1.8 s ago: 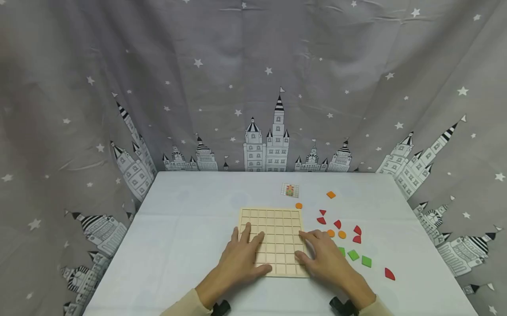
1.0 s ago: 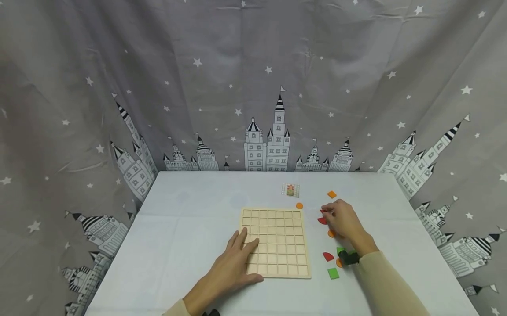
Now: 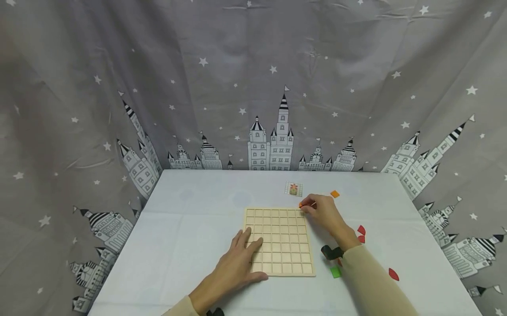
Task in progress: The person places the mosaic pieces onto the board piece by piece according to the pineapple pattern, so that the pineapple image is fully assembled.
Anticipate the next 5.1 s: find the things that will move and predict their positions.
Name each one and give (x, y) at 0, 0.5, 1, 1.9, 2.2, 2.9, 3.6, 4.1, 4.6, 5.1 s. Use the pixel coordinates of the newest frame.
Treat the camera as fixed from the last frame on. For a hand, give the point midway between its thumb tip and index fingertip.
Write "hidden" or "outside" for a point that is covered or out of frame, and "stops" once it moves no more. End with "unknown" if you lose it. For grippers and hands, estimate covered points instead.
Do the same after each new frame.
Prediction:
small red triangle tile: (302, 208) (281, 216) (274, 220) stops
orange square tile: (335, 194) (335, 194) (335, 194) (335, 194) (335, 194) (335, 195) (335, 196) (333, 196) (324, 198) (302, 207)
right hand: (292, 207) (272, 215) (264, 217) (265, 223) (269, 220) (305, 197) (323, 195) (322, 196) (312, 199) (292, 206)

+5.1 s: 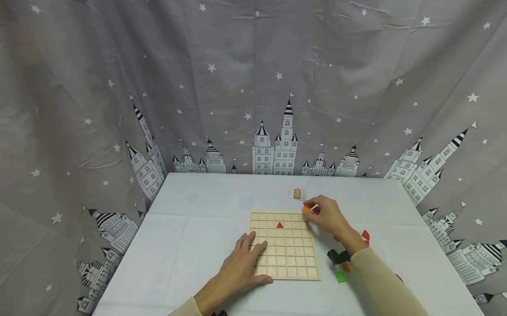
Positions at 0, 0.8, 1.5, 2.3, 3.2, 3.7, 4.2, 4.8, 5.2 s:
orange square tile: (307, 210) (280, 231) stops
right hand: (296, 209) (269, 229) (270, 231) (270, 233) (300, 220) (320, 223) (317, 224) stops

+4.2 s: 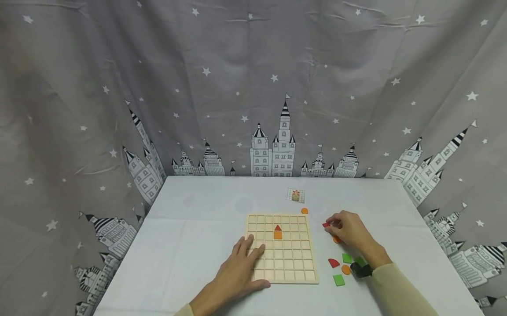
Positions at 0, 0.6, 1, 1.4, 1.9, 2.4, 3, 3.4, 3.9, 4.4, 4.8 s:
red quarter-circle tile: (326, 226) (326, 225) (325, 224) (320, 221) (307, 223) (295, 230) (289, 235) stops
right hand: (315, 226) (314, 226) (313, 225) (307, 223) (295, 223) (283, 229) (278, 236) (276, 235) (276, 234) (285, 229) (303, 227)

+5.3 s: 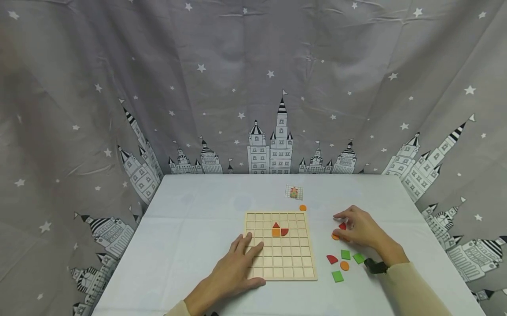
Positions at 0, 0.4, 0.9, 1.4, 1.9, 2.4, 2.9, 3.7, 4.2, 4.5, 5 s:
red quarter-circle tile: (342, 226) (342, 226) (341, 225) (340, 225) (336, 220) (331, 217) (324, 217) (298, 222) (279, 227) (273, 230) (268, 233)
right hand: (323, 226) (329, 228) (329, 228) (330, 227) (323, 223) (316, 221) (310, 221) (284, 225) (268, 228) (261, 232) (257, 235)

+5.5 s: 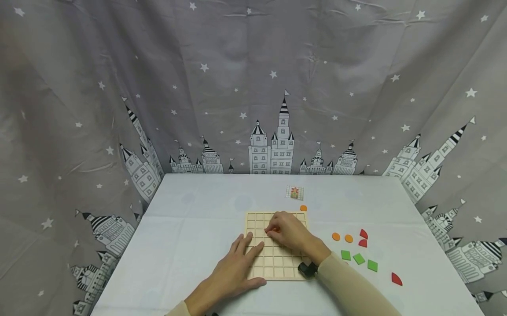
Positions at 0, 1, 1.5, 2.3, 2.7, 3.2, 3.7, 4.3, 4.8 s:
orange round tile: (336, 236) (336, 236) (336, 236) (336, 236) (336, 236) (333, 235) (324, 234) (307, 238) (292, 241)
right hand: (258, 232) (270, 229) (294, 228) (323, 236) (323, 237) (320, 235) (311, 235) (295, 238) (279, 241)

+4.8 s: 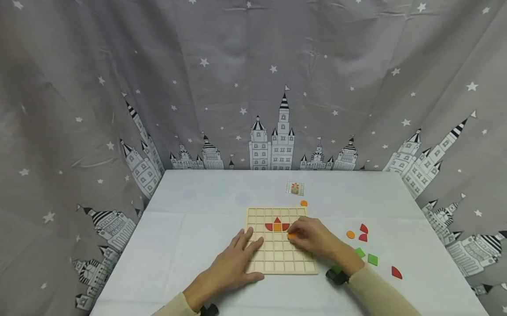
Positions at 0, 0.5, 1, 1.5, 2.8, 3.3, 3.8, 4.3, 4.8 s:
orange round tile: (292, 236) (283, 237) (279, 237) stops
red quarter-circle tile: (364, 228) (364, 228) (364, 228) (364, 228) hidden hidden (364, 226) (363, 225) (353, 219)
right hand: (279, 236) (272, 239) (269, 238) (268, 237) (318, 223) (349, 222) (351, 227) (350, 226) (339, 221)

